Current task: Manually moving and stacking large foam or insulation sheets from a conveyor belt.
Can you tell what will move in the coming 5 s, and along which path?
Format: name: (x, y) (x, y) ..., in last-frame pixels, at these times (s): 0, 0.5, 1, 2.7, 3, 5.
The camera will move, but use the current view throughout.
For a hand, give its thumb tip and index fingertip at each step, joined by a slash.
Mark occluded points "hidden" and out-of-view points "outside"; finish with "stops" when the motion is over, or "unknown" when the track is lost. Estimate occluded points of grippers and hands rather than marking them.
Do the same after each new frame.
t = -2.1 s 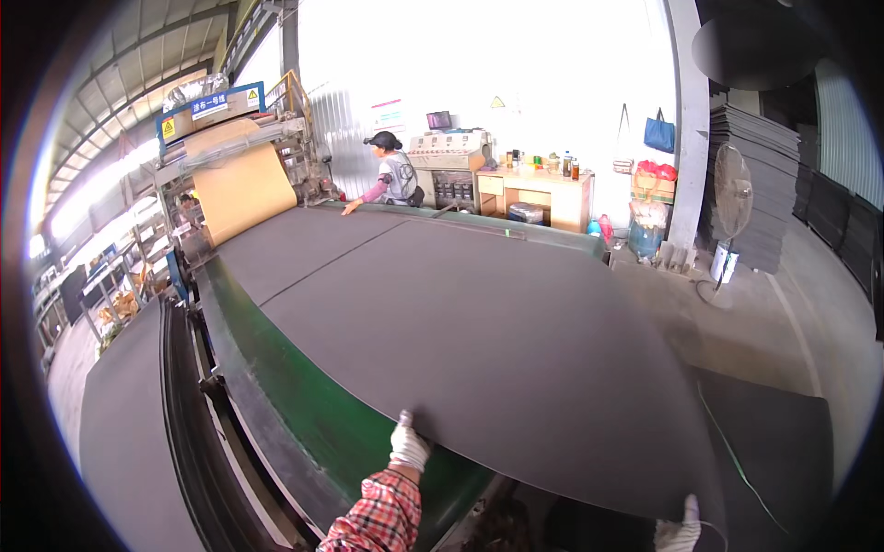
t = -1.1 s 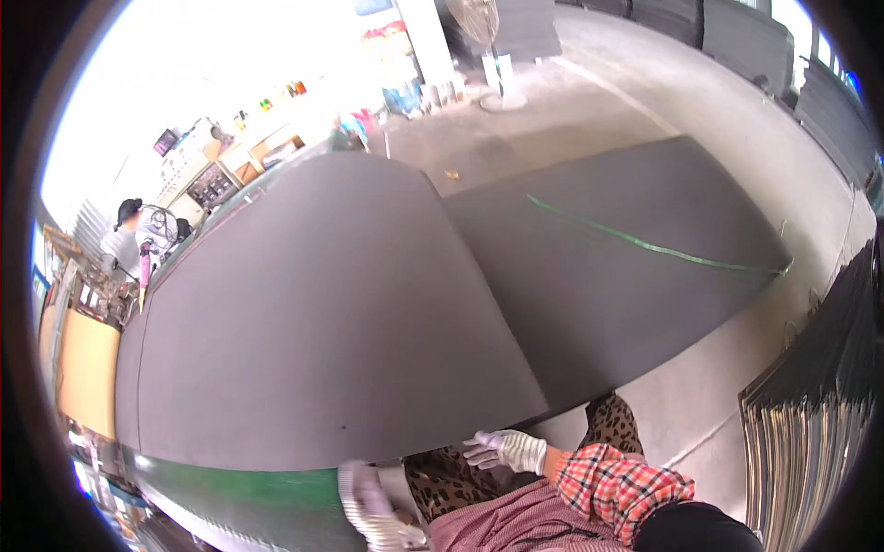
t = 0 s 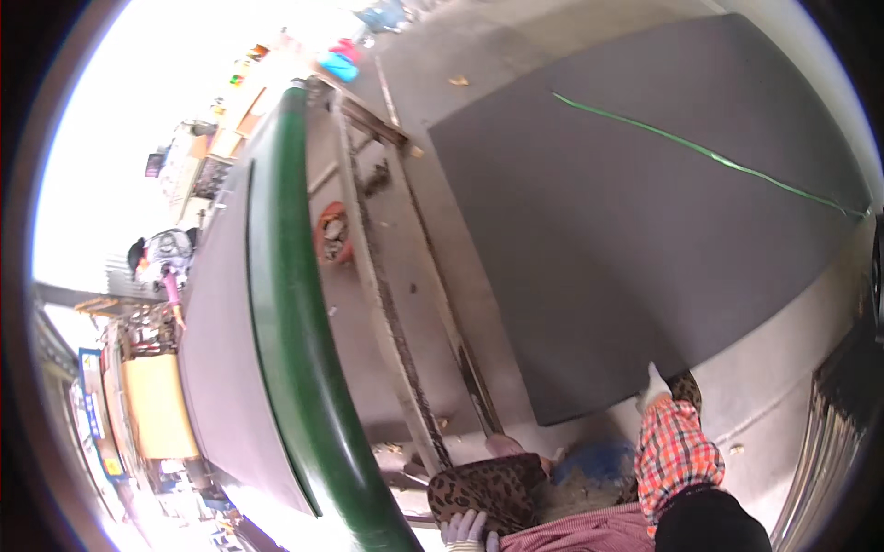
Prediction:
large dark gray foam sheet: (649, 214) hidden hidden (212, 508) (166, 550) (166, 550)
large dark gray foam sheet: hidden (763, 442) (763, 442) (763, 442) (763, 442) (247, 410)
left hand: (495, 533)/(484, 515) (590, 401)/(601, 368) (234, 532)/(238, 521) (305, 513)/(306, 499) (483, 550)/(464, 535) (241, 516)/(241, 501)
right hand: (652, 364)/(638, 366) (781, 343)/(746, 310) unknown

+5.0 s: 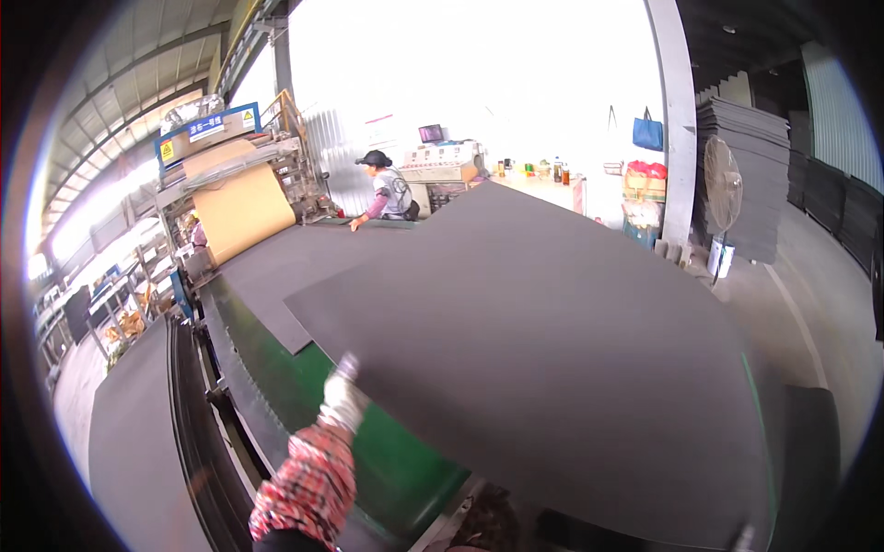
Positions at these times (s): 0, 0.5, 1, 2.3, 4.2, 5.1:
large dark gray foam sheet: (546, 352) (465, 352) (445, 335) (277, 262) stops
large dark gray foam sheet: (808, 448) (808, 448) (808, 448) (701, 478) (475, 368) (447, 343)
left hand: (363, 360)/(373, 357) (450, 450)/(456, 445) (399, 412)/(406, 412) outside/(471, 541) (479, 464)/(503, 459) (402, 418)/(410, 416)
right hand: (744, 528)/(739, 515) (673, 500)/(657, 490) (650, 509)/(661, 492) outside (603, 524)/(618, 508) (642, 507)/(661, 486)

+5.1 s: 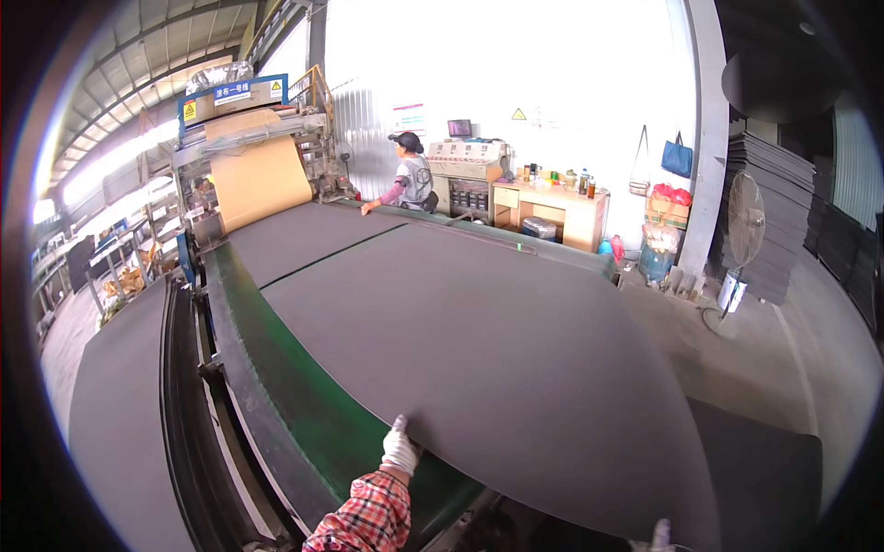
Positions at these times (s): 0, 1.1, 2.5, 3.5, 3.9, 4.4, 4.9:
large dark gray foam sheet: (483, 352) (324, 248) (324, 248) (324, 248) (324, 248) (324, 248) hidden
large dark gray foam sheet: (760, 469) (692, 499) (667, 400) (508, 364) (510, 352) (471, 348) (329, 240)
left hand: (412, 418)/(420, 417) outside/(504, 551) (423, 325)/(431, 321) (464, 445)/(466, 442) (507, 466)/(524, 464) (425, 449)/(422, 446) outside/(480, 550)
right hand: (645, 535)/(667, 516) outside unknown

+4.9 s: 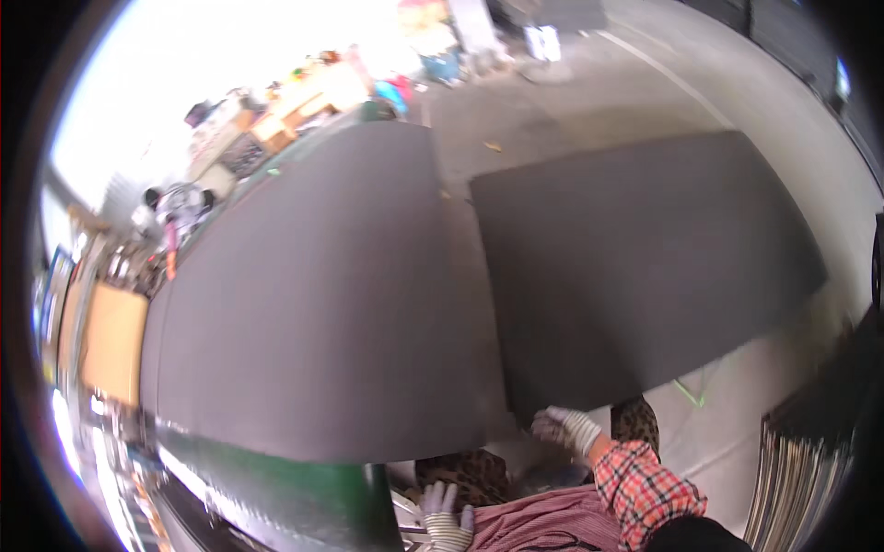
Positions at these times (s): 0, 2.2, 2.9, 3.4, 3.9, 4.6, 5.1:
large dark gray foam sheet: (635, 262) (342, 296) (306, 298) (317, 294) (344, 296) (231, 305) (231, 305)
large dark gray foam sheet: hidden (666, 338) (666, 338) (666, 338) (644, 259) (615, 253) (485, 180)
left hand: (470, 508)/(454, 488) (375, 453)/(384, 433) (309, 434)/(327, 416) (310, 445)/(311, 446) (287, 417)/(265, 412) (573, 410)/(562, 408) (359, 283)/(346, 214)
right hand: (552, 410)/(540, 414) (584, 426)/(578, 418) (502, 428)/(484, 405) (508, 449)/(501, 447) (619, 404)/(616, 409) (650, 368)/(643, 370) (816, 310)/(801, 301)

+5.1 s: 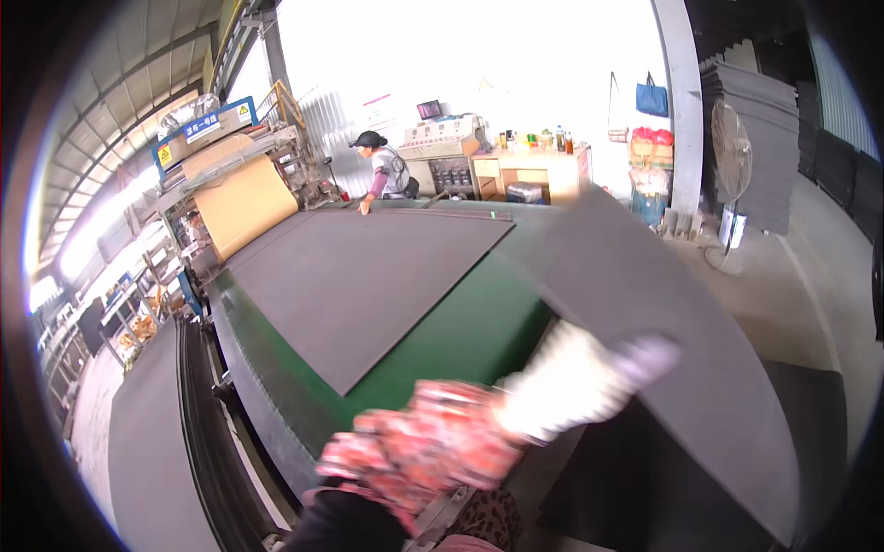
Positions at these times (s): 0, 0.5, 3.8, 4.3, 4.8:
large dark gray foam sheet: (677, 331) (412, 384) (236, 262) stops
large dark gray foam sheet: (649, 476) (649, 476) (706, 430) (680, 343) (516, 321)
left hand: (637, 349)/(644, 314) (424, 450)/(445, 438) (561, 539)/(561, 524) (651, 349)/(647, 330) (438, 442)/(464, 430)

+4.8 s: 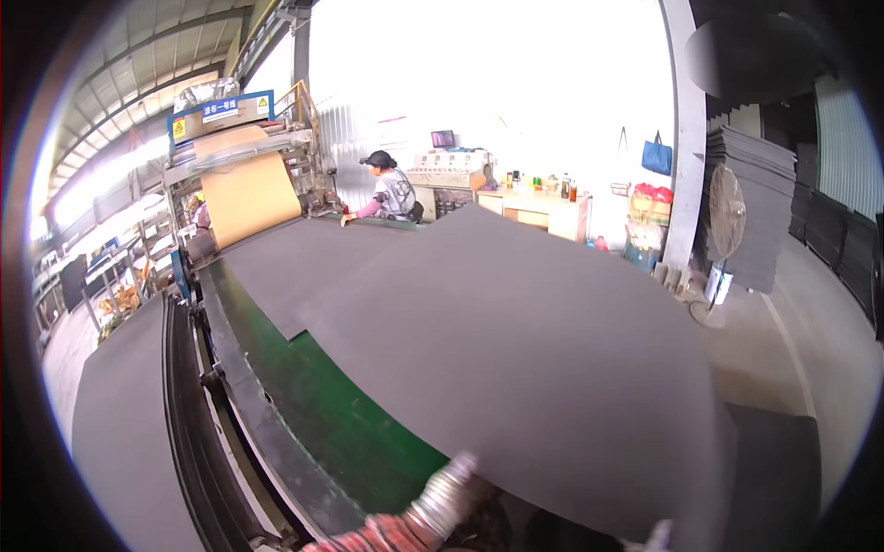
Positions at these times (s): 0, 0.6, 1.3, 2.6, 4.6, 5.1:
large dark gray foam sheet: (539, 352) (471, 351) (464, 351) (502, 345) stops
large dark gray foam sheet: (773, 469) (773, 469) (773, 469) (699, 487) (696, 335) (425, 337)
left hand: (466, 454)/(486, 445) (420, 440)/(426, 439) (403, 442)/(407, 441) outside (646, 342)/(653, 334) (402, 423)/(414, 412)
right hand: (642, 538)/(664, 519) (672, 524)/(662, 520) (640, 528)/(622, 525) outside unknown

